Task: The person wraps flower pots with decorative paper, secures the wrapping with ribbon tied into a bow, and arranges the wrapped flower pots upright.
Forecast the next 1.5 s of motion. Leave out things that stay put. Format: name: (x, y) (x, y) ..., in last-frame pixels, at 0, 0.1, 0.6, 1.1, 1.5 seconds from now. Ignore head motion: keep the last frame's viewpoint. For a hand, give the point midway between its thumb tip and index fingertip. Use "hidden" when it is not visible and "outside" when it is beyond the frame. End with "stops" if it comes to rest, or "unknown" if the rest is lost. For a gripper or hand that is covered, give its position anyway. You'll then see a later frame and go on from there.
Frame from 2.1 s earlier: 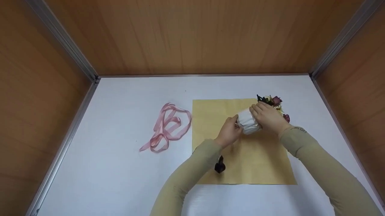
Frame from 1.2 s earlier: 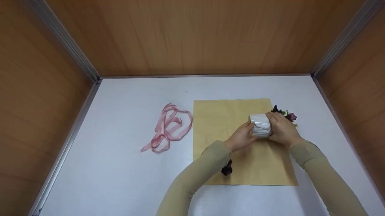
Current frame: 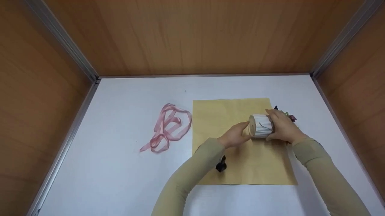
left hand: (247, 128) (244, 128) (229, 126) (206, 122) (191, 130)
right hand: (264, 124) (261, 121) (254, 116) stops

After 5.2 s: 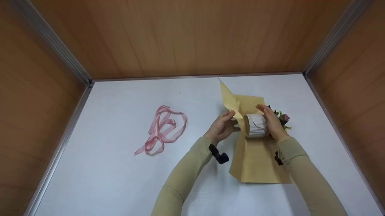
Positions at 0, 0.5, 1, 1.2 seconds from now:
green and yellow wrapping paper: (249, 139) (257, 138) (261, 134) (267, 131)
left hand: (236, 110) (248, 113) (250, 117) (250, 117)
right hand: (258, 106) (270, 103) (274, 93) (275, 88)

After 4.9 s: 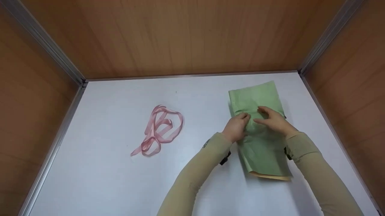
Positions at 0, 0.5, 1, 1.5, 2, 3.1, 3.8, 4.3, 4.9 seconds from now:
green and yellow wrapping paper: (260, 132) (261, 131) (261, 130) (260, 134) (261, 134) (261, 134) (260, 129) (259, 125) (253, 116)
right hand: (253, 114) (260, 122) unknown

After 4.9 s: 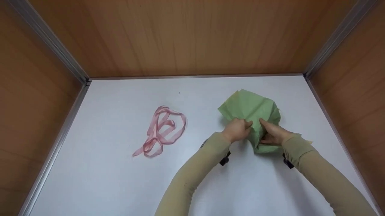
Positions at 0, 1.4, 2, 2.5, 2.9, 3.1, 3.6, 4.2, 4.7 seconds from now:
green and yellow wrapping paper: (256, 120) (244, 122) (238, 129) (244, 130) (243, 130) (244, 130) (243, 131) (243, 131) hidden
left hand: (249, 125) (236, 133) (230, 143) (227, 143) (224, 137) (226, 139) (224, 139) (201, 128) (191, 127)
right hand: (257, 123) (247, 120) (240, 127) (237, 122) (235, 121) (236, 120) (232, 120) (232, 120) unknown

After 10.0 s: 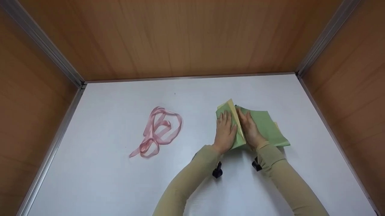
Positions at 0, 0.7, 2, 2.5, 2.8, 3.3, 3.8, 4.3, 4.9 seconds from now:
green and yellow wrapping paper: (248, 128) (250, 127) (251, 128) (251, 128) (251, 127) (251, 127) (251, 127) (248, 125) (238, 126)
left hand: (230, 118) (240, 128) (241, 132) stops
right hand: (240, 109) (246, 107) (283, 123) (275, 125) (272, 125) (269, 127) (269, 126) (262, 122) (243, 121)

